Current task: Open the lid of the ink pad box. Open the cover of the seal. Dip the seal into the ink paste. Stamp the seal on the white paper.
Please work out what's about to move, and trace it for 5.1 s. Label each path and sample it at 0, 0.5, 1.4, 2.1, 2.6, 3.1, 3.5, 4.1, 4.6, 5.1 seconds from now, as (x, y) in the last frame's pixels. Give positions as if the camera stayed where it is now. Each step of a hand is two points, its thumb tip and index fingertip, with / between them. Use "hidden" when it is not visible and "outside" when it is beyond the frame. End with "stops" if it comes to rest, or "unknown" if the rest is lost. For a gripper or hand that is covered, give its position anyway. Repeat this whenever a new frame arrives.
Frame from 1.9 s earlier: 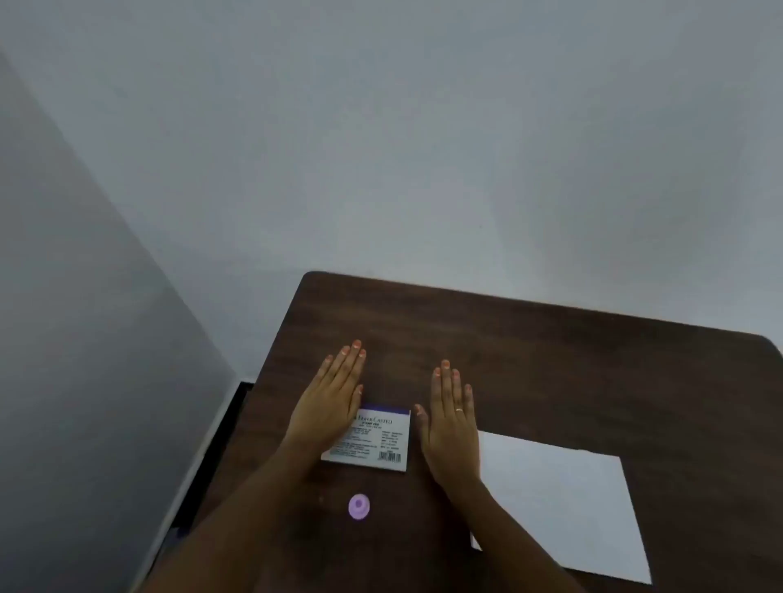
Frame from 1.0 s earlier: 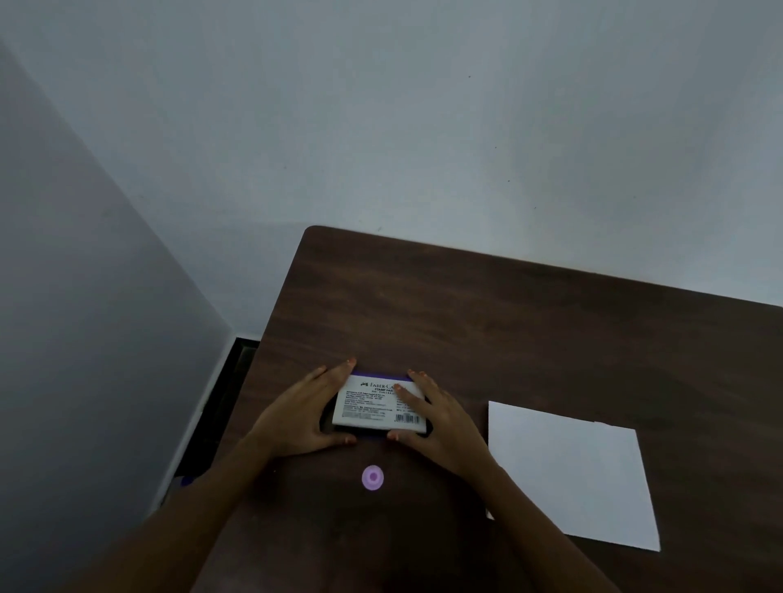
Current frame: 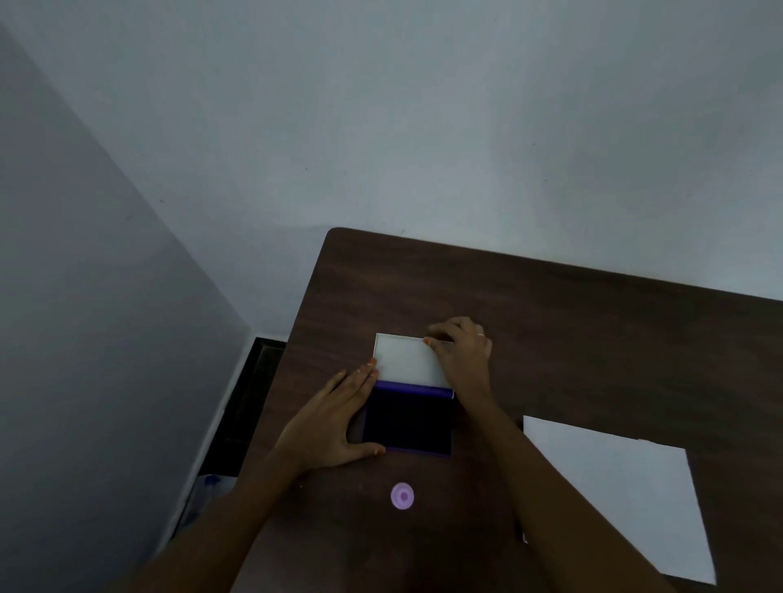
small lilac seal stamp: (403, 495) (403, 495) (432, 484) (470, 445) (465, 410) (443, 408) (443, 409) (477, 393) (554, 405) (659, 433)
seal cap with yellow smiley: hidden hidden (420, 492) (389, 491) stops
left hand: (387, 447)/(378, 366) (358, 439)/(359, 404) (425, 503)/(425, 479) (395, 500)/(397, 465) (393, 448)/(353, 387) (394, 448)/(365, 388) (397, 453)/(366, 391) (395, 454)/(363, 392) (352, 419)/(339, 391) (585, 541)/(560, 467)
right hand: (430, 340)/(431, 332) (408, 466)/(403, 447) (434, 486)/(423, 485) (473, 462)/(456, 440) (460, 412)/(464, 398) (440, 409)/(441, 396) (437, 412)/(438, 399) (480, 395)/(482, 388) (564, 415)/(549, 401) (670, 438)/(661, 431)

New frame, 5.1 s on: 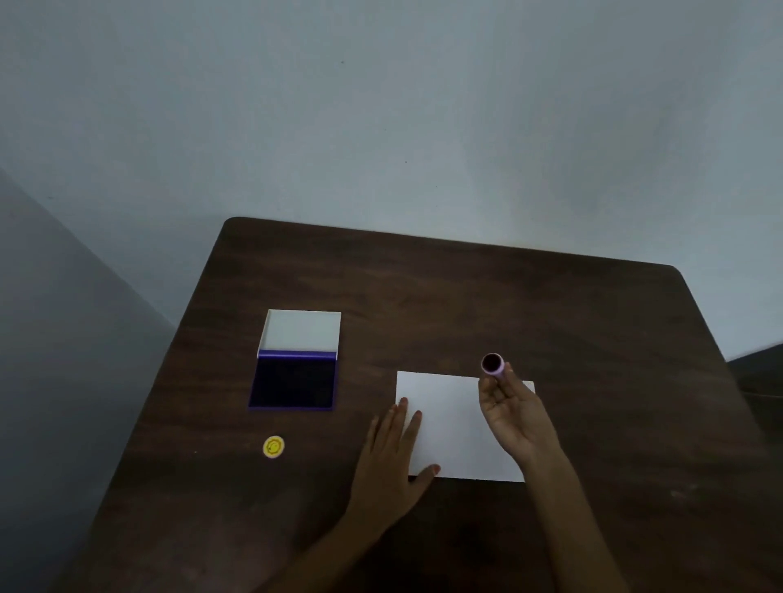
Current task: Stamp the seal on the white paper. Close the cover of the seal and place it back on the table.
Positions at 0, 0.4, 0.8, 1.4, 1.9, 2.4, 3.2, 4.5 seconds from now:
small lilac seal stamp: (493, 364) (441, 368) (414, 374) (407, 381) (406, 382) (407, 382) (478, 368) (343, 418)
left hand: (442, 462)/(420, 403) (446, 467)/(417, 413) (447, 476)/(416, 419) (445, 479)/(415, 424) (443, 483)/(410, 428) (446, 483)/(414, 428) (447, 471)/(419, 420) (292, 456)/(265, 417)
right hand: (497, 366)/(490, 361) (443, 362)/(440, 366) (409, 371)/(414, 367) (405, 378)/(412, 375) (401, 388)/(406, 380) (400, 387)/(406, 384) (478, 368)/(468, 366) (345, 420)/(338, 412)

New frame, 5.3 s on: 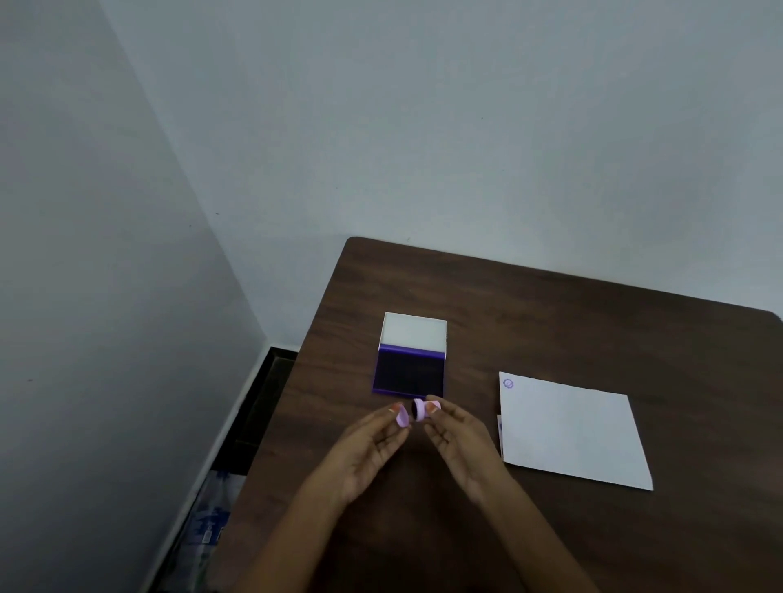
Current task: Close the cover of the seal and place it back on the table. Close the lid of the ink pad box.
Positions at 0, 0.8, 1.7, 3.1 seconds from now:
purple ink pad box with white lid: (411, 352) (411, 352) (411, 352) (409, 374)
small lilac seal stamp: (422, 410) (425, 421) (409, 418) (409, 418)
left hand: (400, 415)/(406, 407) (422, 426)/(423, 419) (358, 363)/(360, 354) (379, 394)/(377, 375)
right hand: (423, 410)/(421, 400) (411, 424)/(418, 415) (416, 394)/(422, 377) (444, 400)/(434, 388)

